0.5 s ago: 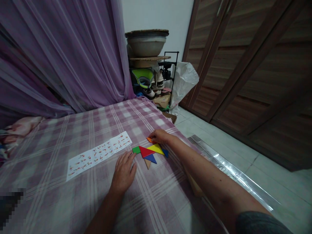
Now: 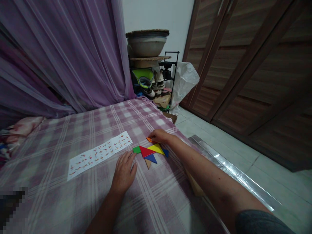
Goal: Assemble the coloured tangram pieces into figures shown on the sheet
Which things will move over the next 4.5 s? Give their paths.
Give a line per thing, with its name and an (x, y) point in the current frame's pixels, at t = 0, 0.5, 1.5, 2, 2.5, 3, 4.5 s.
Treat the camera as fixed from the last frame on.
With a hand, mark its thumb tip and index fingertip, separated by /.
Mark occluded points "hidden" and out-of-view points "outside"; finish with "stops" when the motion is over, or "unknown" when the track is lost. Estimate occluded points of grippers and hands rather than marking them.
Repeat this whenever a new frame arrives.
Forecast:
left hand: (134, 163)/(136, 154) (134, 163)/(136, 154) (133, 163)/(135, 153) (134, 165)/(136, 155) (118, 179)/(123, 170) (90, 217)/(98, 201) (90, 219)/(98, 207)
right hand: (152, 140)/(148, 139) (152, 141)/(148, 140) (162, 138)/(156, 135) (161, 145)/(157, 141) (153, 187)/(146, 185) (154, 188)/(149, 186) (117, 212)/(113, 213)

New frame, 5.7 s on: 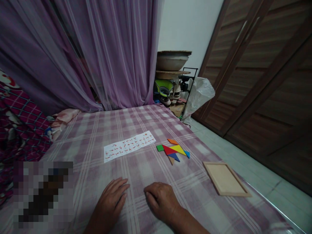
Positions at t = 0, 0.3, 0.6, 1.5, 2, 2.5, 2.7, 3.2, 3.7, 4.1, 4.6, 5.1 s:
orange parallelogram tangram piece: (173, 142) (173, 142) (173, 142) (173, 142) (171, 141) (169, 146) (167, 148) (164, 154) (136, 165) (96, 171) (91, 171) (77, 175)
large yellow triangle tangram piece: (178, 150) (178, 150) (178, 150) (178, 150) (177, 147) (176, 153) (175, 155) (174, 162) (141, 173) (98, 177) (93, 176) (85, 177)
large red triangle tangram piece: (168, 151) (168, 151) (168, 151) (168, 151) (168, 150) (167, 150) (166, 152) (168, 162) (138, 176) (97, 186) (87, 181) hidden
green square tangram piece: (160, 148) (160, 148) (160, 148) (160, 148) (160, 148) (163, 148) (162, 152) (153, 157) (122, 171) (103, 181) (74, 195) (73, 197)
dark blue triangle tangram piece: (175, 157) (175, 157) (175, 157) (175, 157) (173, 156) (170, 156) (168, 159) (170, 168) (139, 184) (124, 184) (105, 183) (82, 188)
small light blue triangle tangram piece: (188, 154) (188, 154) (188, 154) (188, 154) (189, 155) (190, 157) (190, 157) hidden hidden hidden (111, 177) (113, 178)
left hand: (125, 195)/(130, 186) (125, 194)/(130, 186) (125, 194)/(130, 187) (125, 194)/(130, 185) (133, 186)/(136, 176) (174, 160)/(168, 146) (175, 168)/(168, 151) (179, 177)/(169, 153) (144, 190)/(141, 165) (102, 192)/(99, 176) (110, 182)/(110, 169) (114, 183)/(115, 171)
right hand: (149, 194)/(144, 197) (149, 195)/(144, 196) (149, 194)/(144, 196) (168, 164)/(163, 164) (175, 146)/(173, 140) (171, 151)/(167, 145) (169, 156)/(166, 150) (178, 157)/(177, 150) (143, 173)/(139, 164) (105, 176)/(101, 168) (130, 166)/(126, 168) (130, 167)/(126, 170)

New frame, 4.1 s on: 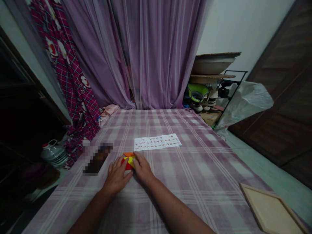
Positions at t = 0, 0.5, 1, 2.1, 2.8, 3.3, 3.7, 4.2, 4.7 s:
orange parallelogram tangram piece: (129, 155) (125, 153) (116, 153) stops
large yellow triangle tangram piece: (130, 160) (126, 157) (122, 156) stops
large red triangle tangram piece: (128, 166) (121, 160) hidden (122, 166) (125, 165) (120, 164) stops
green square tangram piece: (133, 164) (113, 167) (112, 168) hidden hidden (114, 167) (113, 168) hidden hidden
dark blue triangle tangram piece: (148, 173) (134, 167) (119, 164) (115, 163) (122, 171) (125, 173) stops
small light blue triangle tangram piece: hidden (139, 163) (140, 164) (129, 155) stops
left hand: (130, 173)/(129, 160) (137, 167)/(137, 157) (140, 169)/(142, 160) (121, 170)/(121, 163) (126, 171)/(126, 164) (111, 166)/(114, 163) (116, 168)/(116, 162) (119, 170)/(117, 161) (118, 170)/(116, 161)
right hand: (135, 160)/(132, 153) (156, 159)/(152, 160) (156, 159)/(151, 161) (154, 162)/(150, 164) stops

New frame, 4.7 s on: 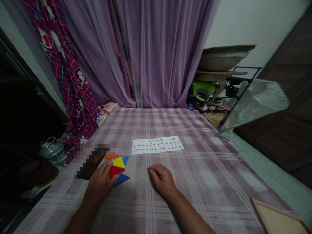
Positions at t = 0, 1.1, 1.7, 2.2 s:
large red triangle tangram piece: (115, 171) (114, 170) (114, 169) (132, 178)
left hand: (114, 174)/(112, 164) (114, 173)/(111, 163) (115, 172)/(107, 159) (131, 184)/(127, 165)

